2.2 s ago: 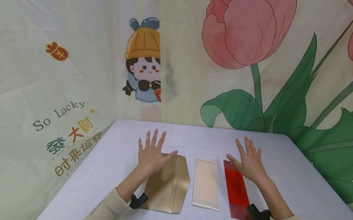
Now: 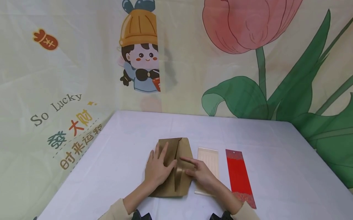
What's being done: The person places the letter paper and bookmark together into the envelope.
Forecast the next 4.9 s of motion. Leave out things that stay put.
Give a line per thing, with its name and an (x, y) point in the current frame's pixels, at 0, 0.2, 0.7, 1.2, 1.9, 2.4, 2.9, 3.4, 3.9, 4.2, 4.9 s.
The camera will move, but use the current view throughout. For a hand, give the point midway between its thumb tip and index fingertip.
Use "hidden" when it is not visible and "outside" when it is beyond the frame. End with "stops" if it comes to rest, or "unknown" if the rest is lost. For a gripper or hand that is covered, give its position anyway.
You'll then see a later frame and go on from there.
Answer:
cream folded letter paper: (208, 170) (208, 170) (208, 170) (208, 170) (208, 171) (204, 170) (206, 163) (185, 166) (180, 169) stops
right hand: (181, 165) (181, 163) (182, 163) (207, 160) (205, 164) (203, 167) (205, 159) (185, 165) (180, 167) stops

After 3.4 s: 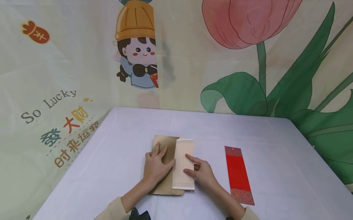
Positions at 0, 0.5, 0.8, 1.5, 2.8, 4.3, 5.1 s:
cream folded letter paper: (184, 164) (178, 167) (178, 167) (176, 167) hidden hidden hidden
red bookmark: (238, 174) (238, 174) (238, 174) (238, 174) (238, 174) (233, 174) (185, 167)
right hand: (183, 163) (178, 165) (175, 165) (176, 166) (204, 157) (232, 169) (189, 165)

